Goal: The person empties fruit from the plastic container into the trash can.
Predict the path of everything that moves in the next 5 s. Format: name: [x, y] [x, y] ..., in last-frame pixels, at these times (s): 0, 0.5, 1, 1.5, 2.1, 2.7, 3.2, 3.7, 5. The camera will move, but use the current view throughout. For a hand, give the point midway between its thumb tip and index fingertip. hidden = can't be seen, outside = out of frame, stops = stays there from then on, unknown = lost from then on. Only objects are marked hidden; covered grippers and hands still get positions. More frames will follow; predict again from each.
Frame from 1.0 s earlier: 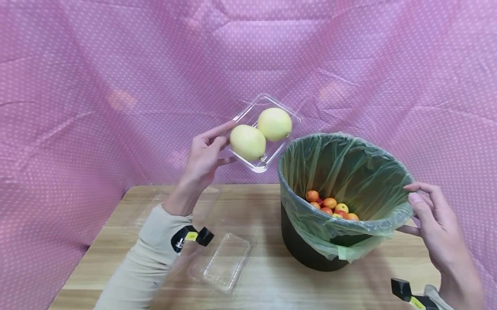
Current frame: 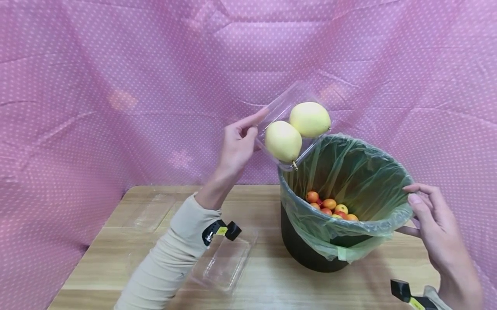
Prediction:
clear plastic container: [294, 126] [303, 122] [308, 125] [306, 121] [309, 121] [312, 119] [308, 119] [270, 126] [246, 204]
pale yellow pear: [283, 141] [290, 139] [293, 144] [290, 143] [292, 145] [304, 164] hidden hidden hidden
pale yellow pear: [310, 120] [317, 117] [321, 124] [315, 123] [317, 125] [320, 133] [332, 213] stops
left hand: [258, 120] [268, 117] [274, 121] [276, 120] [281, 121] [285, 123] [276, 120] [240, 132] [229, 191]

